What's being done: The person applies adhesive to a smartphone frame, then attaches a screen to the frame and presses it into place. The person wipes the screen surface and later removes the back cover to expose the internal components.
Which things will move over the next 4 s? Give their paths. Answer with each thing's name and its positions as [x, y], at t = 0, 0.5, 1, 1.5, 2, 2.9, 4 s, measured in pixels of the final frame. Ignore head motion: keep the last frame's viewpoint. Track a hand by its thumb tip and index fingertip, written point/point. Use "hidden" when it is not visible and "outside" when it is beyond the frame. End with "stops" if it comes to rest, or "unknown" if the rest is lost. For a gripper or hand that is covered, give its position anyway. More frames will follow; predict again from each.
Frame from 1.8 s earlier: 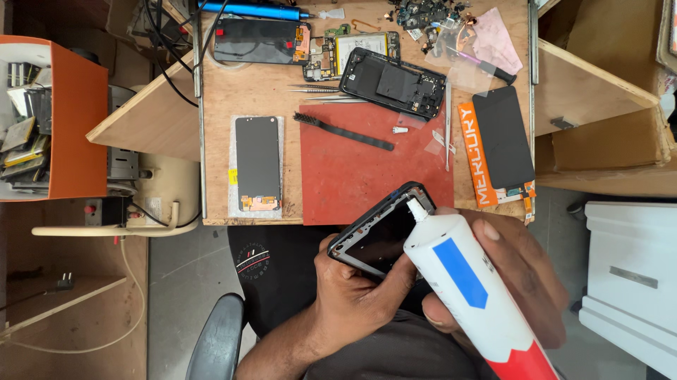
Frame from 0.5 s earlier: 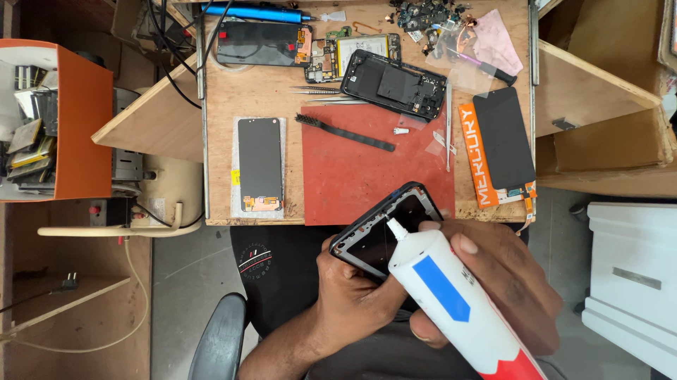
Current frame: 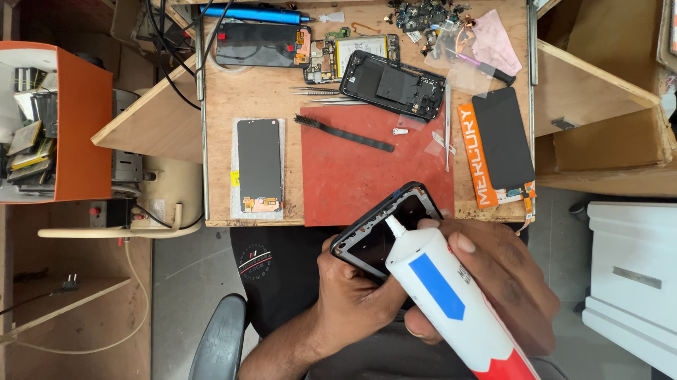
smartphone frame: [389, 243] [392, 244] [404, 238] [354, 207] [339, 196] [355, 231] [348, 234]
red and white adhesive tube: [455, 306] [462, 310] [382, 375] [613, 287] [387, 135] [358, 159] [361, 162]
left hand: [416, 261]/[409, 263] [420, 261]/[413, 263] [420, 247]/[425, 232] [363, 201]/[362, 173] [315, 243]/[323, 208] [246, 337]/[337, 222] [265, 319]/[350, 210]
right hand: [407, 318]/[465, 231] [411, 321]/[474, 235] outside/[407, 367] [654, 296]/[647, 239] [382, 177]/[380, 147] [374, 177]/[370, 149] [367, 184]/[371, 150]

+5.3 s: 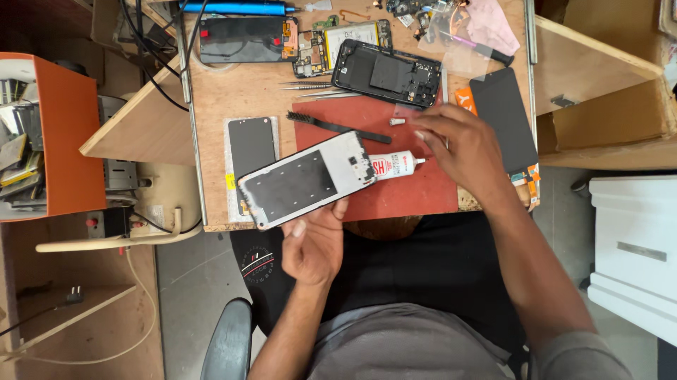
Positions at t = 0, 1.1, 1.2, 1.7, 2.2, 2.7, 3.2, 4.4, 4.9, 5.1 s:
smartphone frame: [308, 179] [326, 172] [326, 173] [327, 173] [332, 178] [332, 177] [339, 179] [404, 285] [307, 240] [320, 257]
red and white adhesive tube: [381, 167] [381, 167] [381, 167] [381, 167] [381, 167] [381, 167] [381, 167] [390, 183] [447, 161] [483, 73]
small white tube cap: [397, 121] [432, 161] [432, 161] [417, 163] [420, 174] [416, 171] [421, 178] hidden hidden hidden
left hand: [301, 225]/[295, 177] [309, 211]/[312, 168] [310, 211]/[312, 169] [313, 208]/[316, 168] [323, 206]/[328, 172] [327, 203]/[337, 175] [336, 204]/[343, 176] outside/[397, 265] [198, 281]/[286, 198] [208, 278]/[308, 200]
right hand: [418, 134]/[411, 120] [430, 166]/[432, 155] [430, 166]/[432, 154] [428, 163]/[419, 154] [427, 171]/[426, 168] [424, 171]/[423, 167] [422, 182]/[422, 175] [407, 208]/[405, 172] [457, 198]/[459, 153] [486, 117]/[499, 76]

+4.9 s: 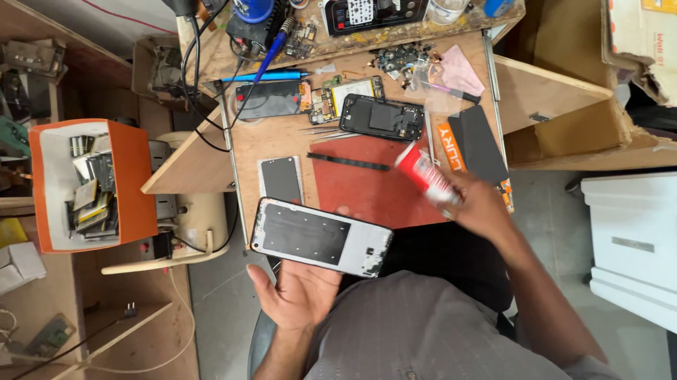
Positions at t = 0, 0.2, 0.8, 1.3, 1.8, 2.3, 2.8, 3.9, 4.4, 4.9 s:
smartphone frame: [320, 237] [331, 249] [325, 244] [331, 243] [333, 238] [331, 240] [324, 237] [301, 235] [218, 261] [236, 255]
red and white adhesive tube: [427, 176] [450, 109] [397, 90] stops
left hand: [245, 268]/[304, 207] [252, 266]/[320, 209] [259, 252]/[328, 206] [265, 249]/[329, 209] [270, 247]/[331, 210] [266, 249]/[329, 207] [248, 247]/[320, 199] [229, 255]/[291, 195] [150, 296]/[201, 228] [183, 271]/[231, 228]
right hand: [439, 206]/[438, 169] [457, 141]/[464, 109] [370, 259]/[363, 223] [362, 327]/[344, 272] [343, 294]/[331, 258] [346, 300]/[340, 264] [356, 308]/[344, 265] [391, 230]/[395, 230] [309, 186]/[309, 167] [290, 203]/[285, 149]

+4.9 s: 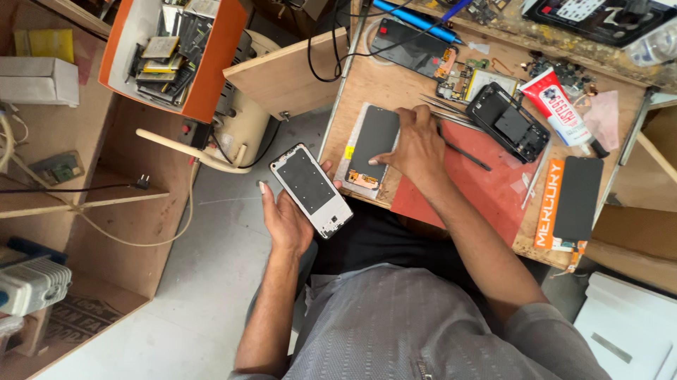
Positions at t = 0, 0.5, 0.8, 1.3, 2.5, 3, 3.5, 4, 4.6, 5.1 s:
smartphone frame: [311, 191] [316, 191] [353, 199] [405, 191] [441, 228] [438, 228] [433, 225] [428, 222] [429, 233] [432, 238]
black phone screen with copper flex cable: [373, 146] [393, 142] [465, 176] [563, 213] [608, 244] [595, 251] [566, 256] [534, 247] [514, 258] [514, 263]
left hand: [260, 183]/[313, 163] [265, 179]/[323, 160] [302, 178]/[369, 167] [364, 177]/[410, 151] [444, 287]/[431, 182] [442, 284]/[431, 181] [450, 280]/[426, 174] [451, 277]/[433, 184] [454, 287]/[449, 195] [454, 292]/[455, 199]
right hand: [373, 166]/[399, 112] [398, 151]/[416, 116] [469, 172]/[457, 158] [569, 214]/[520, 184] [467, 256]/[544, 190] [459, 266]/[530, 195] [453, 274]/[507, 197] [448, 277]/[478, 205] [444, 286]/[462, 223] [443, 288]/[462, 232]

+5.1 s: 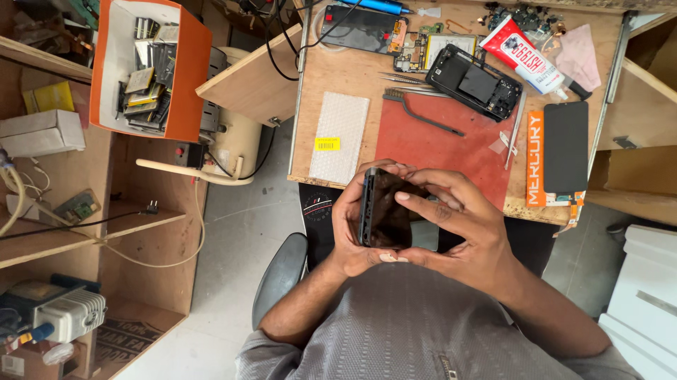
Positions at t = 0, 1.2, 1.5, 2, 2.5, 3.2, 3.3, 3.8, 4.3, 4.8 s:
smartphone frame: [372, 209] [374, 213] [376, 215] [376, 218] [377, 219] [377, 221] [380, 221] [408, 232] [411, 219] [413, 220]
black phone screen with copper flex cable: [394, 211] [395, 216] [397, 217] [398, 220] [398, 222] [399, 223] [399, 223] [410, 233] [415, 221] [417, 224]
left hand: [394, 256]/[396, 168] [392, 265]/[395, 176] [395, 266]/[396, 177] [396, 272]/[400, 181] [396, 273]/[403, 183] [392, 273]/[404, 182] [391, 275]/[407, 182] [372, 250]/[430, 188] [403, 206]/[407, 189] [409, 212]/[409, 195]
right hand: [398, 256]/[400, 197] [396, 267]/[400, 203] [397, 269]/[401, 206] [397, 271]/[400, 209] [398, 273]/[400, 212] [394, 276]/[399, 212] [394, 278]/[398, 211] [429, 234]/[428, 210] [435, 230]/[442, 209] [438, 232]/[441, 211]

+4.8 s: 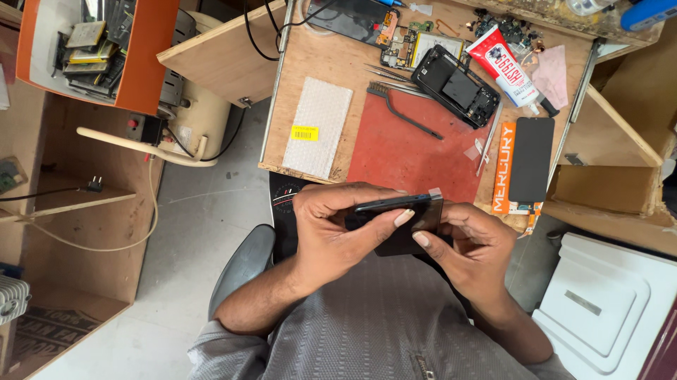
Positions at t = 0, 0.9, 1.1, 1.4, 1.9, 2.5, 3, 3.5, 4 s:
smartphone frame: [400, 222] [402, 230] [403, 231] [403, 235] [404, 240] [403, 241] [420, 230] [423, 233] [416, 227]
black phone screen with copper flex cable: [404, 226] [404, 233] [405, 235] [404, 238] [405, 242] [404, 243] [420, 231] [423, 234] [416, 228]
left hand: [401, 214]/[403, 197] [403, 213]/[407, 201] [403, 215]/[407, 202] [404, 216]/[406, 205] [401, 213]/[402, 206] [404, 209]/[403, 204] [400, 212]/[390, 209] [402, 209]/[385, 217] [423, 225]/[422, 209]
right hand: [420, 235]/[426, 214] [423, 243]/[429, 223] [423, 244]/[429, 224] [423, 246]/[428, 226] [423, 251]/[431, 234] [423, 250]/[430, 235] [439, 235]/[445, 228] [440, 238]/[448, 235] [437, 237]/[443, 225]

